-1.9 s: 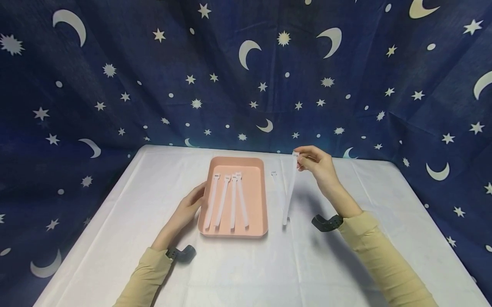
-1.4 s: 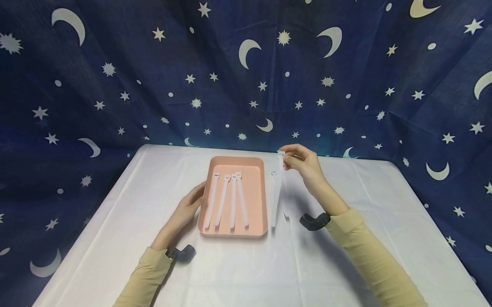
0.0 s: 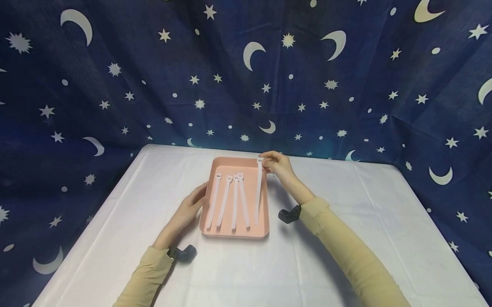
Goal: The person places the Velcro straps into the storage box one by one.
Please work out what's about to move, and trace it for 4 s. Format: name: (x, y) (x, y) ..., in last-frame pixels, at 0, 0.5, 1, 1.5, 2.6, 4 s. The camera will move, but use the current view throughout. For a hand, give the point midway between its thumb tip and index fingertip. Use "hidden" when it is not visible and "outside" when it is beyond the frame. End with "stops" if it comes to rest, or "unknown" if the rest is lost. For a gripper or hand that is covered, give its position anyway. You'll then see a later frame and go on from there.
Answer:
white Velcro strap: (259, 190) (255, 191) (252, 192) (250, 192) stops
right hand: (263, 159) (259, 161) (256, 163) (253, 163) (252, 164) (265, 166)

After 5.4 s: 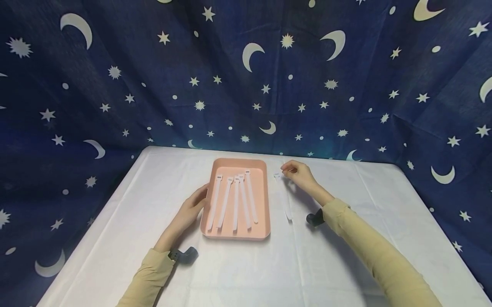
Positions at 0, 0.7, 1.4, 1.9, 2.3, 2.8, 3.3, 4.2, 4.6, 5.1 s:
right hand: (285, 171) (284, 172) (281, 172) (280, 172) (280, 173) (281, 173) (283, 170) (289, 170) (293, 168) (296, 169)

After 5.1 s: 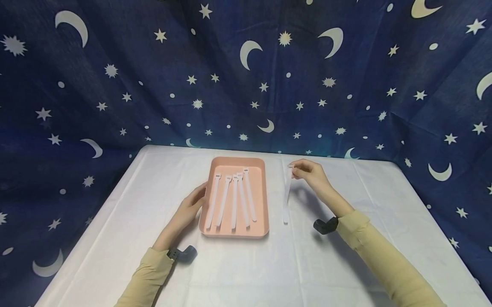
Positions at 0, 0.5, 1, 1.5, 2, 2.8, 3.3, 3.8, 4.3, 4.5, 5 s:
white Velcro strap: (287, 194) (288, 194) (289, 194) (291, 192) (294, 192) (282, 188) (269, 186) (264, 188) (262, 191) stops
right hand: (294, 167) (295, 167) (297, 166) (299, 164) (301, 159) (289, 154) (276, 153) (269, 156) (266, 161) (265, 164) (264, 167)

